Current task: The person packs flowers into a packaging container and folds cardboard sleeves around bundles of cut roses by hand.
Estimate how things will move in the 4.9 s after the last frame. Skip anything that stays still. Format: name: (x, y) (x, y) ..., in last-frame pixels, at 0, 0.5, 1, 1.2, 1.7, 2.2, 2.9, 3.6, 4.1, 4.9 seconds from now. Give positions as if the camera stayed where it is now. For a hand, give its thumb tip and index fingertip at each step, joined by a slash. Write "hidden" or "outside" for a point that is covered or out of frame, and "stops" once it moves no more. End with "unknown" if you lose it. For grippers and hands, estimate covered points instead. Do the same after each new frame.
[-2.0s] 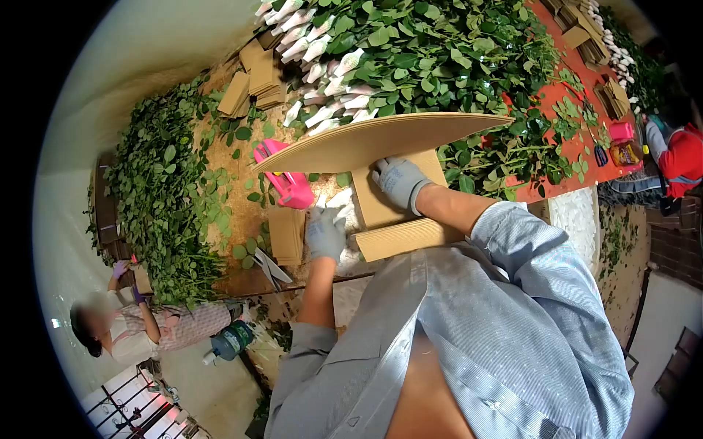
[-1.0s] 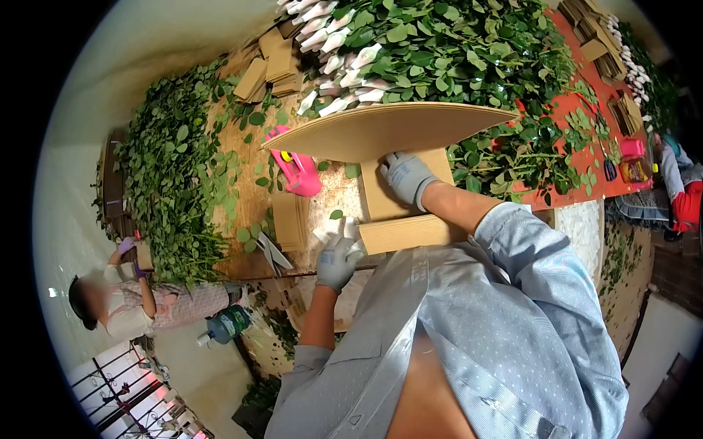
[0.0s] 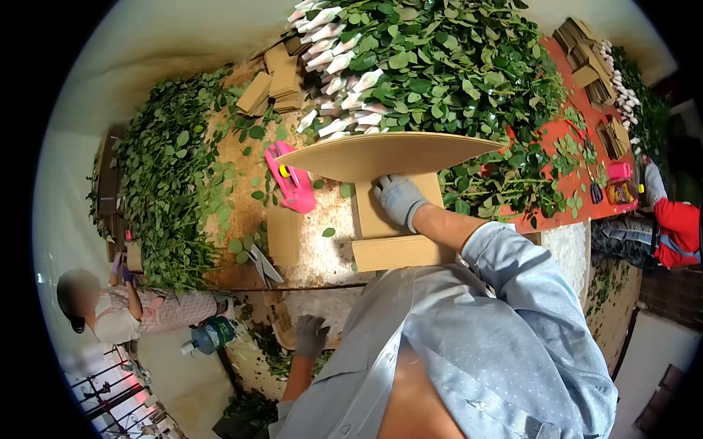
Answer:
large corrugated cardboard sheet: (397, 192) (399, 191) (398, 175) (400, 189) (398, 185) (398, 200) (400, 201) (395, 202) (390, 195) (396, 200)
small cardboard insert: (282, 236) (282, 236) (282, 236) (282, 236) (282, 236) (282, 236) (282, 236) (282, 236) (282, 236) (265, 225)
left hand: (327, 328)/(324, 320) (311, 273)/(307, 260) (409, 171)/(404, 157) (419, 161)/(408, 162) (401, 143)/(394, 119) (406, 161)/(405, 153) (399, 163)/(402, 159) (397, 243)/(390, 229) (383, 252)/(378, 238) (280, 239)/(244, 228)

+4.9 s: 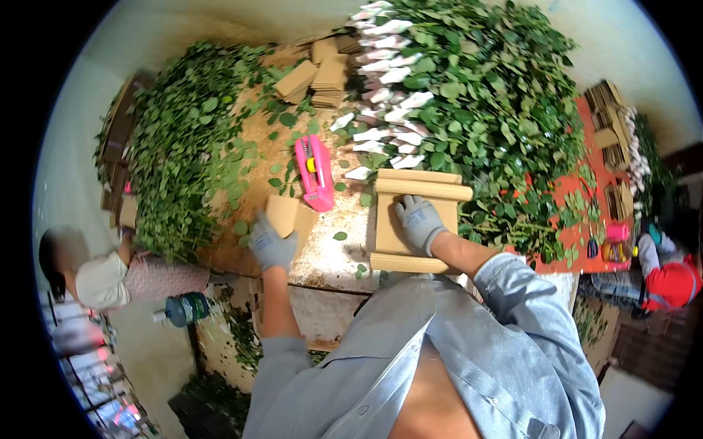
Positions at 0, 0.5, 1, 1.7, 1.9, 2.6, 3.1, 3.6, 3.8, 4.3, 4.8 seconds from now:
large corrugated cardboard sheet: (416, 219) (417, 221) (417, 223) (419, 221) (419, 220) (419, 215) (421, 215) (422, 218) (423, 220) (431, 223) (419, 222)
small cardboard insert: (281, 215) (394, 226) (402, 224) (401, 222) (401, 221) (398, 215) stops
leafy rose with wrapped bud: hidden hidden hidden hidden hidden hidden hidden (488, 137) (487, 134) (504, 109) (488, 179)
left hand: (294, 232)/(259, 213) (388, 234)/(391, 231) (392, 231)/(393, 227) (406, 267)/(403, 243) (403, 268)/(400, 246) (404, 265)/(407, 250) (398, 266)/(400, 245) (394, 269)/(399, 245) (393, 266)/(400, 245) (402, 271)/(404, 246) (397, 266)/(399, 246)
right hand: (404, 219)/(403, 208) (404, 221)/(403, 211) (406, 220)/(408, 224) (408, 218)/(416, 218) (410, 217)/(416, 216) (400, 222)/(397, 216) (479, 130)/(481, 114) (490, 144)/(489, 136) (491, 149)/(490, 138) (491, 110)/(491, 105) (537, 197)/(538, 181)

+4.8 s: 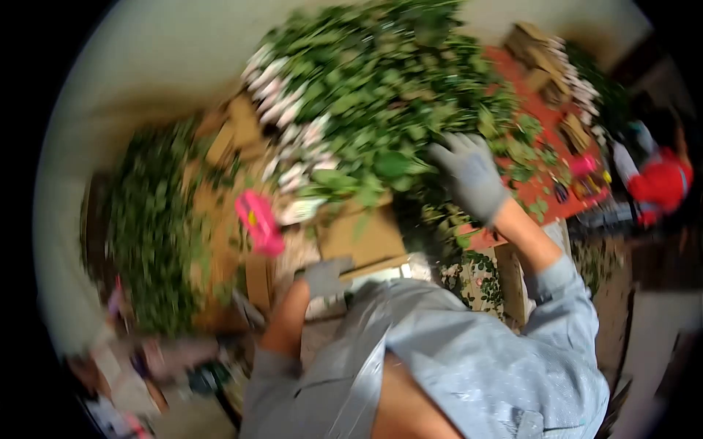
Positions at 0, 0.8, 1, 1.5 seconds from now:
leafy rose with wrapped bud: (379, 178) (372, 240) (372, 254) (375, 259)
left hand: (349, 283)/(348, 264) (353, 284)/(351, 265) (336, 278)/(340, 264) (336, 269)/(331, 267)
right hand: (439, 173)/(432, 157) (352, 244)/(348, 239) (356, 256)/(349, 252) (358, 259)/(352, 255)

